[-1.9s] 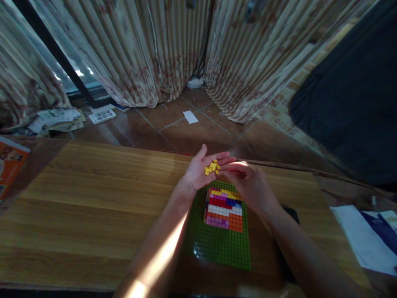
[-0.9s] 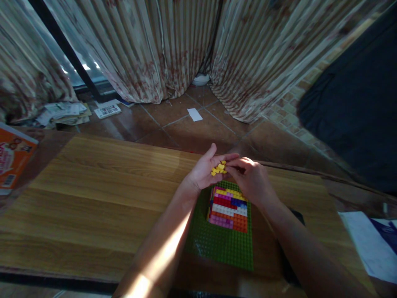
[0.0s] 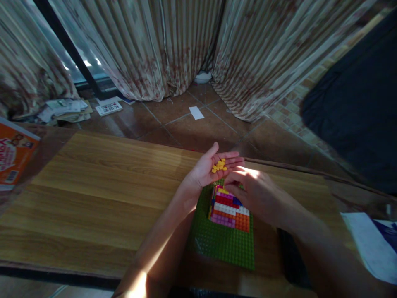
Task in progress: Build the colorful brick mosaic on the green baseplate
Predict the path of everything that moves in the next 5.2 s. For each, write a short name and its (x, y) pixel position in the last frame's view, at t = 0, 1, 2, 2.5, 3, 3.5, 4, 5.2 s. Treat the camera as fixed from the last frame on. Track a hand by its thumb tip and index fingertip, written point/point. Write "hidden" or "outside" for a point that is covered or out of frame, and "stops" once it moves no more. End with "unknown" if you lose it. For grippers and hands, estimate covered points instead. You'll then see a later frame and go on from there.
small yellow brick: hidden hidden hidden (225, 171) (227, 186) (227, 190) (225, 190) hidden
right hand: (228, 184)/(227, 191) (226, 184)/(232, 197) (224, 180)/(224, 189) (227, 173)/(224, 172) (232, 186)/(229, 193) (235, 186)/(238, 196) (231, 185)/(233, 191) (231, 182)/(230, 190)

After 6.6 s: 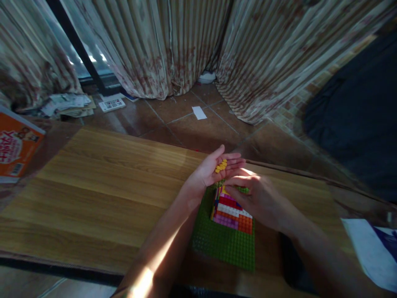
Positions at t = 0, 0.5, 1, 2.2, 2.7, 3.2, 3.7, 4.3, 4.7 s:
handful of small yellow bricks: (221, 166) (221, 166) (219, 164) outside outside (222, 285) hidden hidden hidden
green baseplate with colorful brick mosaic: (225, 222) (225, 222) (225, 222) (225, 222) (225, 222) (225, 222) (225, 222) (226, 243) (223, 242)
left hand: (223, 148)/(241, 156) (222, 147)/(242, 156) (219, 143)/(238, 151) (217, 297)/outside (221, 247)/(262, 281) (217, 235)/(249, 242) (202, 206)/(208, 205) (212, 237)/(212, 235) (213, 235)/(209, 237)
right hand: (228, 187)/(225, 193) (230, 187)/(232, 198) (251, 189)/(240, 182) outside (237, 280)/(227, 276) (230, 259)/(228, 262) (262, 224)/(260, 223) (254, 235)/(245, 230) (254, 236)/(240, 231)

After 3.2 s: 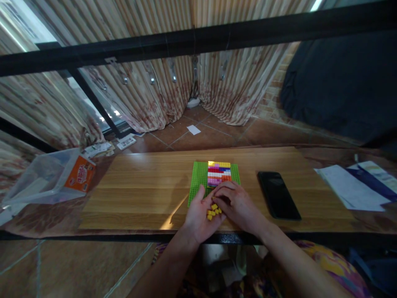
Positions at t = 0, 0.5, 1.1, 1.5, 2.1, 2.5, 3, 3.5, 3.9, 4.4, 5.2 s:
handful of small yellow bricks: (213, 212) hidden hidden hidden hidden hidden hidden (190, 208) (203, 204) (203, 205) (192, 215)
green baseplate with colorful brick mosaic: (215, 183) (215, 183) (219, 198) stops
small yellow brick: hidden hidden hidden hidden hidden hidden hidden hidden hidden (216, 191) (217, 179)
left hand: (205, 186)/(224, 184) (197, 178)/(200, 176) (206, 193)/(206, 194) (205, 190)/(204, 194) (205, 192)/(205, 194) (205, 192)/(205, 195) (205, 192)/(205, 195) (192, 192)/(197, 189) (189, 182)/(212, 179) (191, 181)/(212, 179) (193, 206)/(197, 201)
right hand: (215, 198)/(216, 202) (234, 176)/(236, 178) (234, 187)/(229, 187) (225, 179)/(218, 181) (218, 177)/(216, 178) (218, 181)/(215, 182) (219, 181)/(215, 184) (225, 180)/(219, 178) (219, 202)/(212, 197) (219, 194)/(215, 194) (221, 179)/(219, 180)

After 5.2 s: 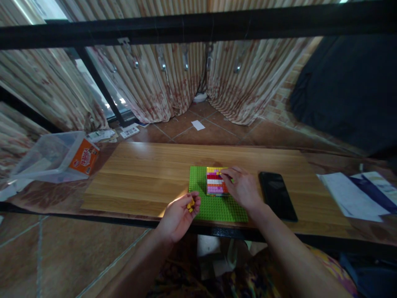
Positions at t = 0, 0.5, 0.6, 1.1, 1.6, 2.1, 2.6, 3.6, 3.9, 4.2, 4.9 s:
handful of small yellow bricks: (190, 206) (191, 204) (192, 203) (194, 205) (196, 198) (202, 198) (204, 195) hidden hidden (198, 192) hidden
small yellow brick: hidden hidden hidden hidden (202, 185) (209, 182) (220, 177) (223, 173) (220, 173) hidden hidden
left hand: (193, 198)/(197, 194) (191, 193)/(198, 194) (192, 193)/(199, 194) (197, 197)/(200, 193) (201, 184)/(204, 185) (212, 184)/(212, 184) (211, 181)/(213, 183) (207, 186)/(202, 192) (206, 184)/(206, 186) (203, 183)/(207, 180) (213, 174)/(211, 177)
right hand: (223, 174)/(220, 175) (226, 173)/(223, 174) (229, 171)/(227, 171) (222, 170)/(220, 168) (225, 168)/(222, 166) (215, 185)/(206, 182) (224, 179)/(219, 179) (222, 171)/(224, 171) (221, 172)/(224, 171) (222, 171)/(224, 169) (219, 178)/(213, 174)

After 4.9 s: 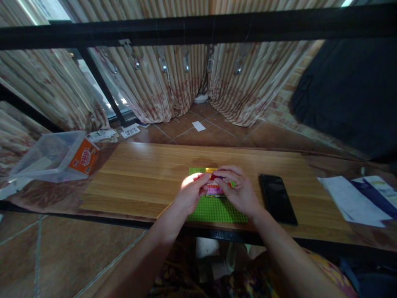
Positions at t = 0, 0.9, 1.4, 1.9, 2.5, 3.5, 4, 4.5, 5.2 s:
handful of small yellow bricks: hidden (187, 189) (189, 191) (188, 194) (196, 192) hidden hidden hidden (204, 186)
small yellow brick: hidden hidden hidden (194, 180) (203, 178) (210, 171) (210, 172) (211, 170) hidden
left hand: (212, 176)/(210, 179) (192, 187)/(192, 179) (195, 181)/(197, 180) (194, 178)/(196, 179) (206, 179)/(206, 178) (210, 170)/(207, 176) (212, 172)/(206, 174) (213, 171)/(207, 173) (189, 165)/(207, 168)
right hand: (218, 180)/(213, 176) (216, 176)/(213, 174) (215, 174)/(214, 174) (218, 174)/(217, 174) (216, 172)/(217, 171) (214, 174)/(210, 174) (213, 173)/(213, 171) (213, 173)/(212, 172) (214, 184)/(207, 180)

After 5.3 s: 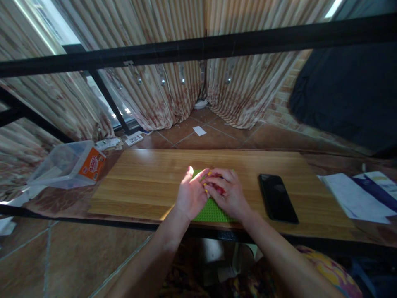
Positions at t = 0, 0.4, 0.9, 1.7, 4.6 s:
handful of small yellow bricks: (205, 190) (209, 191) (197, 191) (197, 191) hidden
left hand: (191, 167)/(209, 170) (197, 169)/(214, 172) (191, 174)/(201, 176) (189, 173)/(200, 175) (185, 215)/(201, 216)
right hand: (208, 187)/(204, 184) (212, 185)/(208, 187) (229, 175)/(227, 175) (223, 174)/(224, 173) (228, 174)/(224, 174)

